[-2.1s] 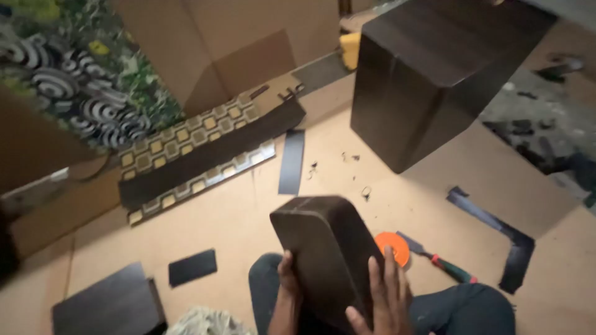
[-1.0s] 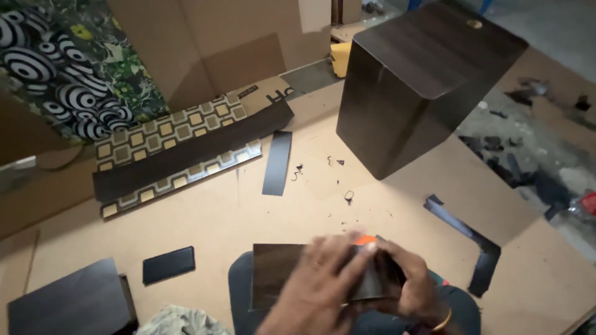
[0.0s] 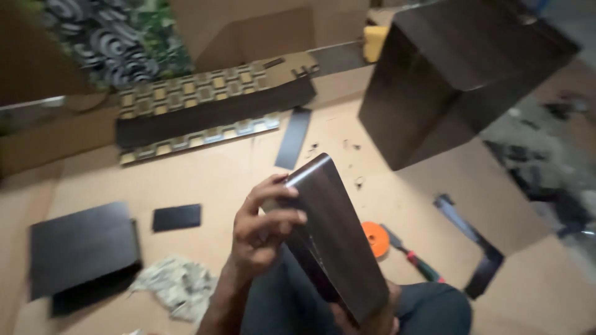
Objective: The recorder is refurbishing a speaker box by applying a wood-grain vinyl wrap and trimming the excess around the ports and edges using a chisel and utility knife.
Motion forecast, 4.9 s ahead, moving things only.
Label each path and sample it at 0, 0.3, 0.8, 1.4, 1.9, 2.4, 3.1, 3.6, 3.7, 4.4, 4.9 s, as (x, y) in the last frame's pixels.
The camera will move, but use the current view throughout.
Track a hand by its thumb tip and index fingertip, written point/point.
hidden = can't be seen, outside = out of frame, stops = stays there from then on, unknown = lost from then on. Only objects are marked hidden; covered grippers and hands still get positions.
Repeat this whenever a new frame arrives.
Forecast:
small dark wood-grain speaker box: (331, 237) (278, 260) (263, 251) (267, 256) (270, 250) (272, 249) (269, 236) stops
left hand: (290, 227)/(298, 213) (233, 219)/(237, 202) (243, 222)/(243, 206) (253, 217)/(251, 204) (260, 214)/(258, 200) (263, 216)/(259, 202) (283, 252)/(279, 244) (293, 268)/(290, 262) (294, 272)/(288, 264) (248, 261)/(250, 260) (295, 270)/(294, 261)

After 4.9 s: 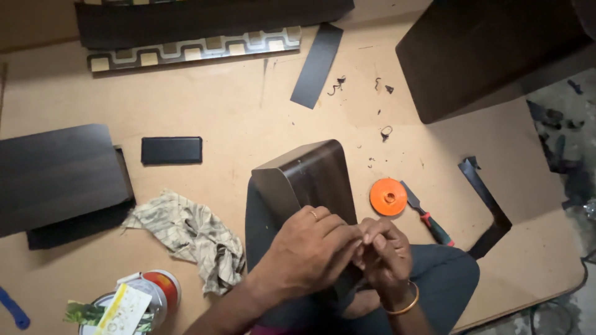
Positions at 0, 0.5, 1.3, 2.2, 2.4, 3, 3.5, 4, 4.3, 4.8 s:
small dark wood-grain speaker box: (312, 195) (312, 195) (312, 195) (355, 224) (359, 220) (360, 168) (338, 99) (352, 107) (359, 111) (312, 120)
chisel with green and red handle: (425, 216) (425, 216) (425, 216) (425, 216) (425, 216) (425, 216) (425, 216) (454, 218) (490, 219) (383, 199)
orange round sanding pad: (387, 197) (387, 197) (387, 197) (387, 197) (387, 197) (456, 204) (482, 190) (482, 190) (516, 217) (508, 255)
left hand: (355, 247)/(353, 237) (349, 250)/(352, 239) (329, 238)/(324, 229) (350, 213)/(314, 181) (351, 210)/(317, 181) (332, 159)/(314, 148) (302, 124)/(326, 115) unknown
right hand: (383, 238)/(370, 241) (369, 240)/(357, 243) (371, 240)/(361, 232) (365, 208)/(389, 190) (377, 208)/(395, 186) (436, 213)/(461, 200) (344, 211)/(339, 188) (454, 202)/(491, 202) (496, 208)/(490, 204) (390, 209)/(389, 196)

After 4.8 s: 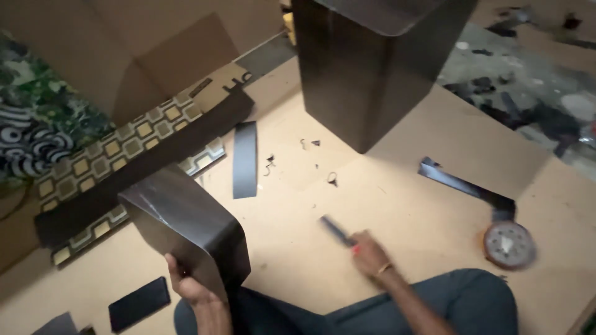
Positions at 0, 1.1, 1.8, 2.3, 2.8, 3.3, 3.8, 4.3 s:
small dark wood-grain speaker box: (186, 233) (302, 214) (302, 233) (306, 226) (309, 220) (305, 221) (311, 221) (308, 226)
chisel with green and red handle: (350, 244) (436, 222) (382, 223) (379, 233) (325, 244) (348, 205) (349, 217) (357, 201)
left hand: (167, 254)/(179, 232) (290, 214)/(276, 204) (268, 201)/(251, 196) (307, 211)/(276, 196) (299, 209)/(286, 199) (295, 209)/(281, 197) (309, 214)/(284, 199) (310, 212)/(299, 187)
right hand: (360, 251)/(354, 238) (416, 229)/(431, 206) (366, 222)/(367, 216) (369, 225)/(367, 216) (319, 221)/(316, 230) (345, 212)/(357, 212) (342, 219)/(359, 227) (340, 210)/(357, 203)

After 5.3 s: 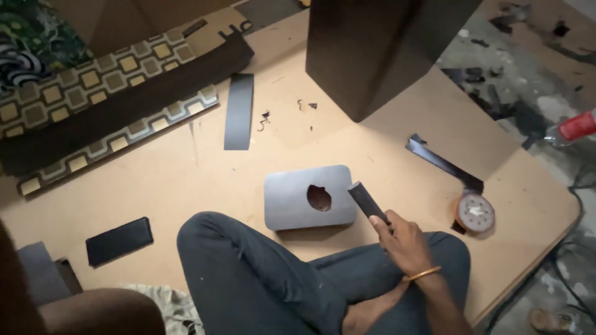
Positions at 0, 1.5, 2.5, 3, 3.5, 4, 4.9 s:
small dark wood-grain speaker box: (309, 198) (310, 203) (310, 206) (312, 207) (317, 209) (317, 203) (316, 211)
chisel with green and red handle: (377, 216) (340, 220) (332, 155) (355, 199) (379, 187) (384, 220) (412, 209)
left hand: (344, 165)/(335, 125) (293, 183)/(285, 172) (293, 185)/(286, 175) (294, 185)/(287, 177) (301, 184)/(293, 176) (298, 180)/(290, 172) (332, 201)/(319, 195)
right hand: (376, 216)/(386, 233) (337, 219)/(333, 204) (331, 179)/(331, 182) (355, 205)/(346, 200) (365, 196)/(352, 200) (359, 208)/(352, 207) (421, 189)/(414, 188)

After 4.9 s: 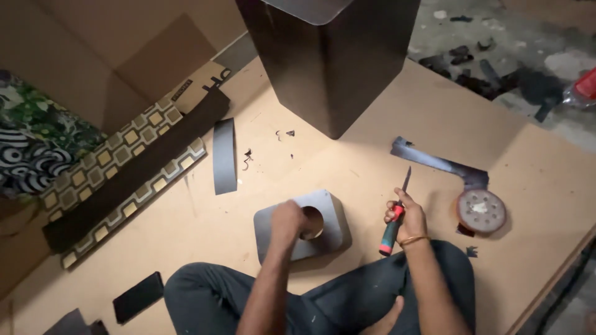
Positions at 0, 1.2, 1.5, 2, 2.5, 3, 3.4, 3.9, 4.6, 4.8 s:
small dark wood-grain speaker box: (302, 228) (302, 228) (304, 231) (291, 221) (300, 226) (304, 224) (305, 224) (304, 214) (295, 212) (293, 211)
chisel with green and red handle: (397, 212) (395, 213) (396, 215) (403, 204) (372, 210) (381, 221) (335, 274) (326, 232) (325, 234) (335, 243)
left hand: (311, 218)/(299, 215) (309, 217)/(305, 210) (300, 247)/(310, 238) (308, 201)/(291, 214) (319, 216)/(307, 216) (320, 216)/(304, 212) (319, 218)/(302, 218) (310, 225)/(305, 222) (303, 221)/(301, 218) (302, 220)/(300, 217)
right hand: (400, 191)/(395, 190) (395, 195)/(392, 193) (395, 197)/(393, 194) (401, 200)/(407, 188) (354, 215)/(367, 204) (356, 219)/(377, 218) (337, 237)/(328, 239) (321, 212)/(317, 222) (318, 215)/(316, 226) (317, 221)/(326, 231)

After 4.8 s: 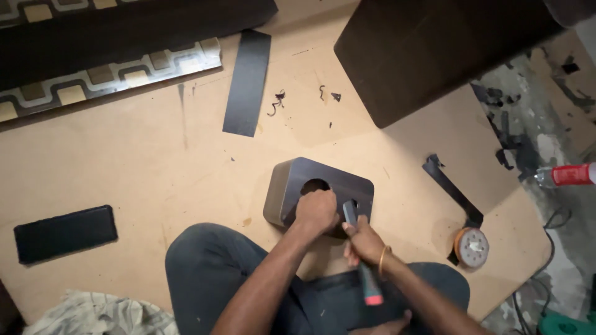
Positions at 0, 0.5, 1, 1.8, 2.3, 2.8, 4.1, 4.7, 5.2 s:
small dark wood-grain speaker box: (319, 198) (319, 203) (321, 201) (327, 213) (328, 204) (339, 214) (345, 220) stops
chisel with green and red handle: (360, 249) (389, 203) (396, 207) (374, 225) (384, 252) (415, 241) (406, 235) stops
left hand: (332, 214)/(328, 209) (333, 213)/(328, 204) (335, 212)/(332, 211) (340, 215)/(333, 208) (340, 208)/(332, 202) (369, 230)/(357, 229) (367, 154)/(362, 159) (320, 175)/(315, 191) (436, 195)/(425, 136)
right hand: (347, 220)/(350, 231) (373, 213)/(374, 207) (361, 206)/(378, 208) (369, 228)/(374, 228) (374, 235)/(385, 244) (419, 226)/(416, 232) (410, 222)/(404, 227) stops

